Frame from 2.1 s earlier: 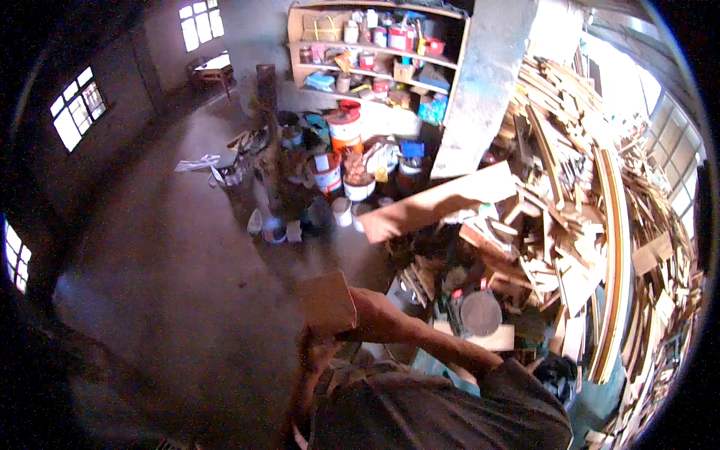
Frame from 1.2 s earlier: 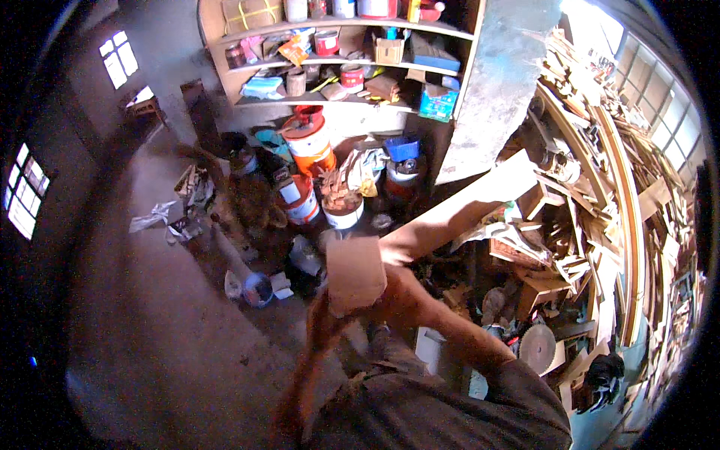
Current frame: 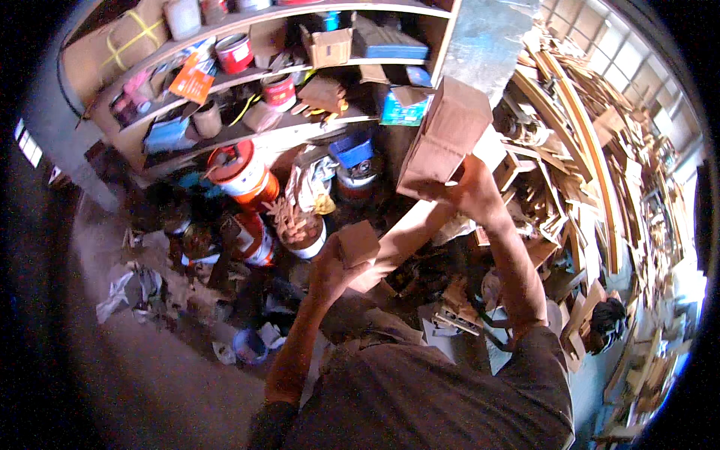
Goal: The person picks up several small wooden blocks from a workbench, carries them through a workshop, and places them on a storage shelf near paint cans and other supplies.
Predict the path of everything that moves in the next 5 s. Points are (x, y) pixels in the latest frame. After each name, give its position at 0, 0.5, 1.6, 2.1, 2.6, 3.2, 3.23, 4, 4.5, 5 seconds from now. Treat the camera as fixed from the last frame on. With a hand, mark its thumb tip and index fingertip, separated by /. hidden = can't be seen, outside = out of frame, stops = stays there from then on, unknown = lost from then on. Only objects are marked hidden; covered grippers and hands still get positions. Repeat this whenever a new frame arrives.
small wooden block: (459, 112) (495, 18) outside outside outside hidden hidden hidden hidden hidden
stack of small wooden blocks: (433, 165) (475, 59) outside outside outside hidden hidden hidden hidden hidden
small wooden block: (358, 243) (337, 241) (302, 258) (310, 264) (300, 174) (325, 126) (327, 126) (332, 157) (326, 151) (329, 168)
small wooden block: hidden hidden hidden hidden (324, 197) (350, 158) (352, 159) (356, 202) (359, 189) (395, 160)
left hand: (370, 263)/(355, 234) (348, 261)/(331, 238) (323, 263)/(294, 249) (332, 265)/(301, 252) (324, 195)/(294, 172) (338, 151)/(329, 133) (342, 151)/(332, 132) (340, 188)/(340, 160) (337, 174)/(326, 153) (321, 177)/(319, 156)
right hand: (417, 192)/(431, 147) (485, 63)/(485, 69) outside outside outside (405, 195)/(405, 186) (403, 201)/(403, 192) (385, 189)/(377, 169) (375, 201)/(370, 176) (426, 162)/(383, 167)

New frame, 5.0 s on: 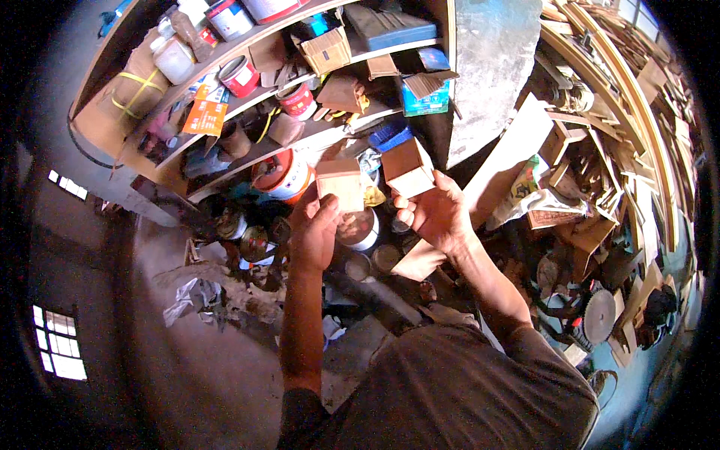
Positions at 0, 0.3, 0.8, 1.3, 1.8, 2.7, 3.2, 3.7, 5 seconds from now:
small wooden block: (340, 186) (347, 213) (371, 246) (371, 238) (357, 216) (354, 246) (356, 246) (361, 258) (341, 281)
small wooden block: (407, 168) (403, 169) (381, 176) (354, 186) (335, 191) (335, 200) (334, 200) (336, 212) outside
left hand: (331, 198)/(330, 173) (318, 208)/(336, 190) (353, 219)/(368, 199) (360, 210)/(348, 182) (354, 209)/(325, 193) (342, 221)/(320, 197) (343, 220)/(327, 192) (354, 230)/(337, 201) (319, 261)/(320, 255)
right hand: (440, 167)/(397, 175) (438, 162)/(395, 170) (410, 164)/(384, 160) (378, 178)/(378, 184) (342, 227)/(353, 162) (369, 186)/(360, 165) (357, 199)/(345, 182) (354, 214)/(340, 195) outside

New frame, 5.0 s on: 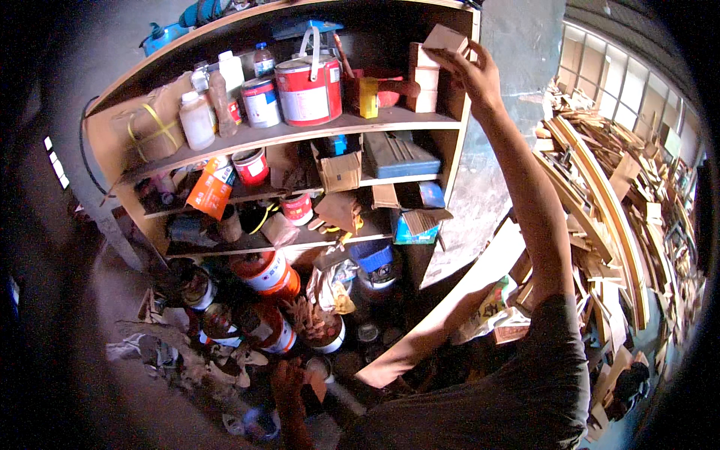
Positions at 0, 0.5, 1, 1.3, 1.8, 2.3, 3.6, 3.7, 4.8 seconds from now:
small wooden block: (314, 386) (319, 400) (324, 392) (327, 398) (327, 400) (317, 398) (360, 333) (360, 334) (355, 343)
small wooden block: (446, 45) (422, 34) (421, 34) (421, 35) (419, 33) (406, 43) hidden hidden hidden
left hand: (296, 366)/(295, 359) (294, 381)/(297, 378) (296, 373)/(301, 369) (296, 376)/(302, 373) (293, 378)/(301, 375) (282, 374)/(293, 368) (344, 329)/(345, 314) (342, 329)/(344, 313) (361, 347)/(333, 315)
right hand: (442, 53)/(457, 44) (418, 36)/(440, 19) (416, 38)/(435, 21) (424, 30)/(435, 19) (413, 33)/(431, 18) (437, 167)/(444, 152) (385, 337)/(383, 318) (386, 336)/(383, 319) (377, 354)/(367, 321)

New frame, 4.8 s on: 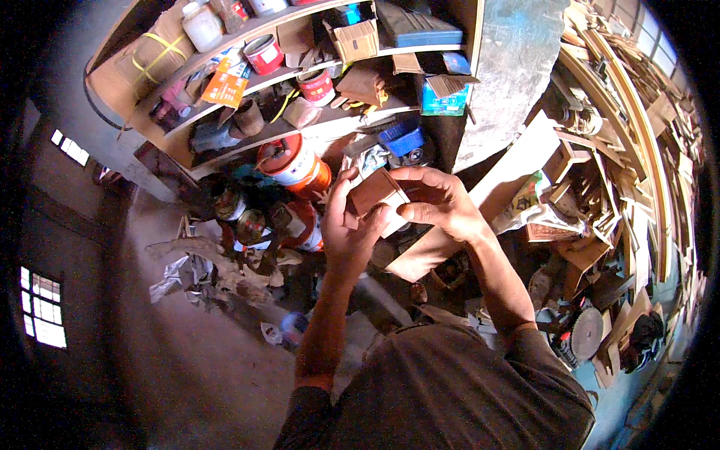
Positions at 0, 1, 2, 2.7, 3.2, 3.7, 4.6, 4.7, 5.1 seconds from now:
small wooden block: (379, 200) (368, 199) (361, 190) (380, 194) (383, 192) (382, 202) (389, 221) (398, 189) outside
left hand: (386, 205)/(355, 170) (364, 200)/(337, 171) (323, 177)/(350, 153) (330, 177)/(372, 147) (345, 179)/(367, 149) (339, 165)/(363, 143) (392, 173)/(386, 160) (358, 152)/(362, 146) (308, 235)/(321, 230)
right hand: (403, 211)/(393, 176) (393, 214)/(383, 176) (391, 220)/(384, 163) (402, 227)/(399, 158) (398, 223)/(401, 164) (430, 185)/(418, 150) (398, 222)/(382, 204) (413, 186)/(400, 172) outside

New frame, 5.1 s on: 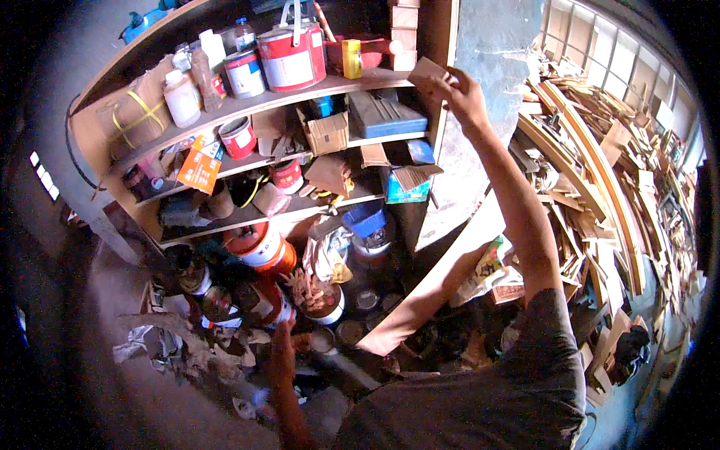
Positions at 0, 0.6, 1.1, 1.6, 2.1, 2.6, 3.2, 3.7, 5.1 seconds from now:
small wooden block: (428, 77) (403, 66) (392, 65) (393, 63) (395, 64) (409, 64) (409, 62) (414, 67) (414, 67)
small wooden block: (405, 3) (405, 3) (405, 3) (405, 3) (405, 3) (405, 3) (405, 3) outside outside
left hand: (281, 326)/(291, 319) (293, 375)/(300, 375) (313, 369)/(320, 369) (317, 370)/(322, 371) (315, 365)/(317, 365) (317, 371)/(313, 369) (329, 370)/(331, 376) (329, 373)/(322, 371) (339, 366)/(336, 371)
right hand: (434, 77)/(443, 69) (398, 65)/(415, 54) (396, 62)/(398, 55) (389, 63)/(401, 56) (390, 64)/(406, 54) (401, 61)/(416, 59) (402, 63)/(418, 51) (399, 4)/outside outside

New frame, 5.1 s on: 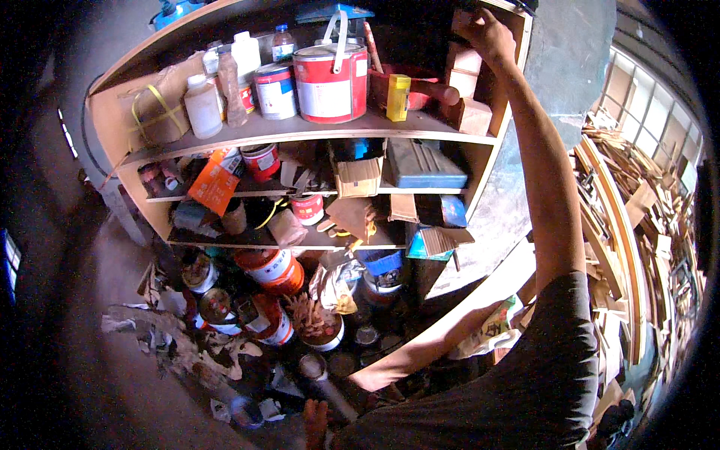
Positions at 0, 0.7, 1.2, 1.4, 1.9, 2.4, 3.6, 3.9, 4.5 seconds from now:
small wooden block: (464, 58) (464, 58) (464, 58) (464, 58) (464, 54) (489, 49) (421, 168) (409, 179) (439, 167)
small wooden block: (466, 25) (478, 90) (476, 91) (478, 90) (485, 95) stops
left hand: (326, 400)/(322, 403) (322, 405)/(316, 404) (322, 403)/(317, 399) (325, 403)/(314, 401) (325, 404)/(317, 402) (329, 403)/(323, 408) (320, 389)/(316, 387) (320, 394)/(315, 391) (322, 399)/(316, 398)
right hand: (460, 25)/(475, 15) (480, 86)/(485, 77) (478, 92)/(484, 76) (477, 93)/(487, 72) (454, 44)/(470, 40) (493, 45)/(496, 37) (436, 202)/(451, 141) (420, 217)/(438, 156) (448, 208)/(474, 152)

